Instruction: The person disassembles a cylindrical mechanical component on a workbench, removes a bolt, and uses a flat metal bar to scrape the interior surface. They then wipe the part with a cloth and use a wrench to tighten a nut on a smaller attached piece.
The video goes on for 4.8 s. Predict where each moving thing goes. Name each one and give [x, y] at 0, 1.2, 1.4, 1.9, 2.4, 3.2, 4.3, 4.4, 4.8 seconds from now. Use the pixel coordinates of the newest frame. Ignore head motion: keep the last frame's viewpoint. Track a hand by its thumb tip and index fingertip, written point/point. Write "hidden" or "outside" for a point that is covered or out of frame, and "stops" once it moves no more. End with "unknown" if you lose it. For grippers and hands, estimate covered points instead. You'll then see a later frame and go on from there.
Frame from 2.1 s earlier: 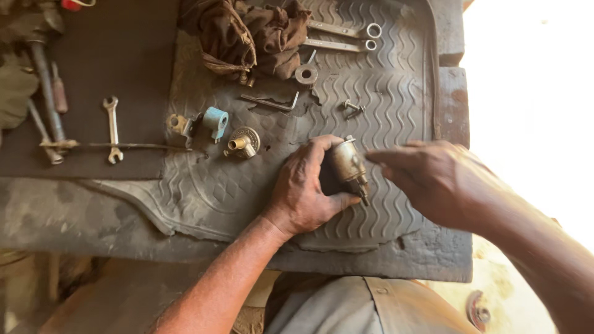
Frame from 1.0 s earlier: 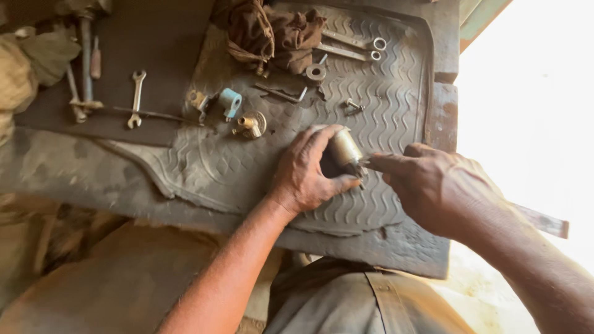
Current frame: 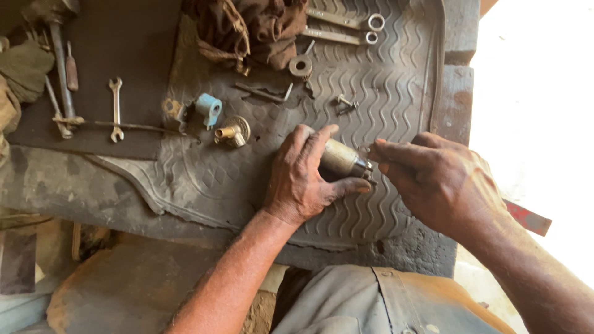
flat red and grey metal blade: [520, 215] [522, 220] [522, 221] [518, 217] [512, 211] [514, 216] [500, 230] [509, 240] [516, 224]
left hand: [368, 188]/[333, 126] [378, 178]/[337, 123] [380, 179]/[337, 125] [349, 182]/[345, 133] [352, 180]/[341, 138] [353, 182]/[341, 140] [341, 136]/[331, 141] [337, 129]/[324, 143] [337, 128]/[325, 136]
right hand: [383, 164]/[377, 147] [385, 169]/[373, 142] [390, 166]/[376, 143] [388, 164]/[386, 142] [385, 160]/[381, 138] [388, 168]/[376, 147] [384, 180]/[380, 152] [386, 187]/[382, 158] [395, 159]/[394, 130]

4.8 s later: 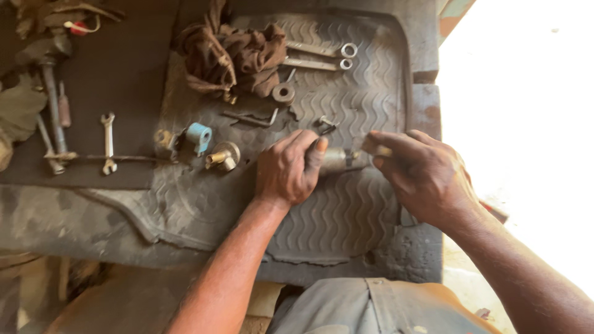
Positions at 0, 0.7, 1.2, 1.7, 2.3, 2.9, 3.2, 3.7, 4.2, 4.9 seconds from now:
flat red and grey metal blade: [492, 212] [562, 194] outside [589, 234] [501, 171] [492, 146] [467, 136] [454, 157] [441, 179] [459, 137]
brown cloth rag: [232, 58] [232, 58] [232, 58] [232, 58] [232, 58] [187, 26] [203, 12] [458, 125] [358, 86] outside
left hand: [324, 137]/[313, 146] [328, 142]/[325, 141] [325, 147]/[322, 144] [327, 151]/[321, 144] [264, 65]/[239, 43] outside outside [501, 142]/[477, 113] outside/[390, 6] outside
right hand: [378, 162]/[376, 135] [459, 163]/[441, 152] [489, 191]/[476, 179] [460, 173]/[447, 158] [484, 177]/[481, 153] [482, 159]/[481, 128] [474, 150]/[463, 132] [450, 159]/[438, 169] [452, 197]/[426, 181] [463, 154]/[453, 128]

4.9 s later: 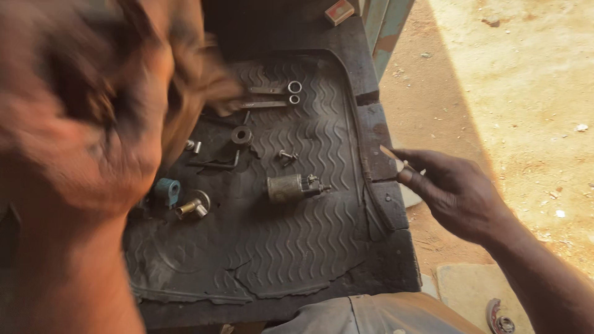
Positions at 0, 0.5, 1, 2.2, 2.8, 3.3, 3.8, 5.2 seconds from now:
cylindrical metal solenoid: [291, 187] [291, 187] [299, 202] [300, 205] [301, 210] stops
flat red and grey metal blade: [394, 157] [485, 236] [471, 218] [459, 227] [460, 217] [452, 208] [458, 218] [458, 251]
brown cloth rag: [181, 74] [201, 200] stops
left hand: [203, 85]/[171, 63] [305, 213]/[287, 161] [312, 211]/[300, 180] [313, 211]/[299, 184] [315, 218]/[302, 190] [313, 222]/[300, 195] stops
right hand: [398, 172]/[389, 149] [371, 213]/[361, 179] [356, 206]/[336, 188] [350, 206]/[334, 193] [348, 208]/[327, 201] [346, 208]/[331, 201] [350, 216]/[333, 208] [350, 211]/[339, 194]

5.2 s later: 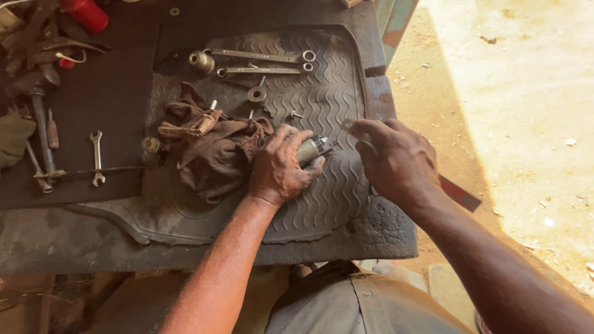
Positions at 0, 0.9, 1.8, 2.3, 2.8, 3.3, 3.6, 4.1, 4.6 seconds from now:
cylindrical metal solenoid: [309, 151] [298, 150] [298, 144] [298, 144] [298, 144] [298, 144] [298, 144] [298, 144] [311, 151]
flat red and grey metal blade: [453, 191] [345, 131] [379, 181] [259, 45] [250, 56] stops
small open-end wrench: [97, 158] [97, 158] [97, 158] [91, 145] [84, 131] [87, 154] [41, 74] [385, 168] [366, 175]
left hand: [320, 159]/[309, 132] [305, 158]/[292, 131] [167, 127]/[149, 111] [109, 125]/[83, 118] [105, 121]/[83, 116] [99, 129]/[81, 123] [24, 54]/[15, 49] [361, 190]/[357, 142] [324, 162]/[314, 128]
right hand: [357, 141]/[347, 127] [341, 148]/[336, 128] [344, 135]/[344, 104] [219, 21]/outside [359, 82]/[359, 58] [390, 140]/[387, 127] [365, 139]/[358, 129] [376, 146]/[363, 144] [357, 172]/[359, 162]

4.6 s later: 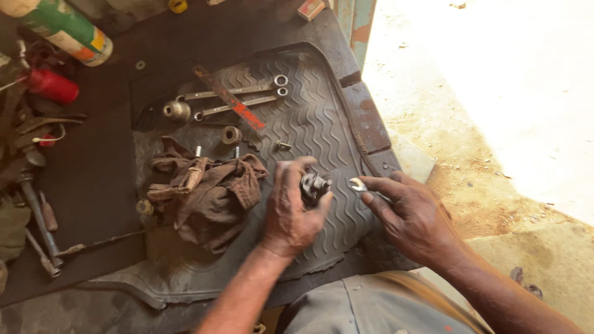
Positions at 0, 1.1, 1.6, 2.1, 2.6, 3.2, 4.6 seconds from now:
cylindrical metal solenoid: [313, 186] [333, 180] [335, 182] [324, 179] [337, 186] [323, 174] [333, 179]
small open-end wrench: [373, 193] [354, 219] [347, 219] [345, 182] [341, 156] [364, 192] [352, 201]
left hand: [328, 194]/[310, 163] [341, 182]/[333, 163] [342, 184]/[333, 166] [333, 180]/[329, 167] [343, 186]/[337, 168] [331, 178]/[328, 164] [338, 176]/[331, 161]
right hand: [364, 197]/[363, 184] [358, 188]/[345, 199] [351, 187]/[339, 202] [347, 185]/[342, 202] [333, 174]/[317, 144] [384, 243]/[378, 239] [345, 179]/[350, 174]

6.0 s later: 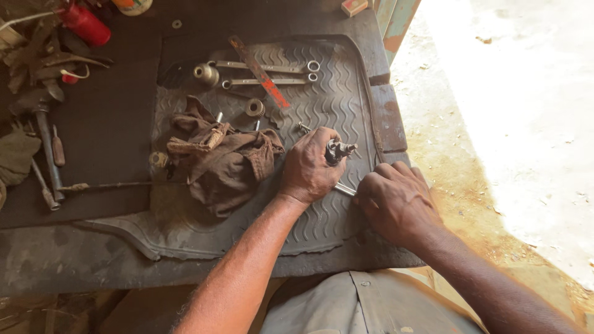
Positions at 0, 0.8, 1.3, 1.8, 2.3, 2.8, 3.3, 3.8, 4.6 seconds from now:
cylindrical metal solenoid: [336, 151] [333, 152] [334, 154] [332, 154] [334, 150] [328, 147] [332, 148] [325, 141] [328, 160]
small open-end wrench: [347, 189] [355, 187] [332, 180] [373, 158] [344, 117] [348, 165] [362, 116] [359, 162] [380, 159]
left hand: [342, 153]/[334, 139] [343, 156]/[336, 143] [345, 164]/[335, 144] [342, 157]/[336, 144] [342, 152]/[336, 142] [339, 150]/[331, 140] [342, 152]/[337, 139] [344, 147]/[335, 132] [343, 158]/[330, 152]
right hand: [363, 199]/[366, 196] [361, 191]/[353, 194] [337, 173]/[321, 172] [389, 159]/[387, 160] [330, 104]/[335, 85] [335, 223]/[335, 211] [377, 96]/[371, 75] [376, 207]/[359, 198] [398, 155]/[391, 152]

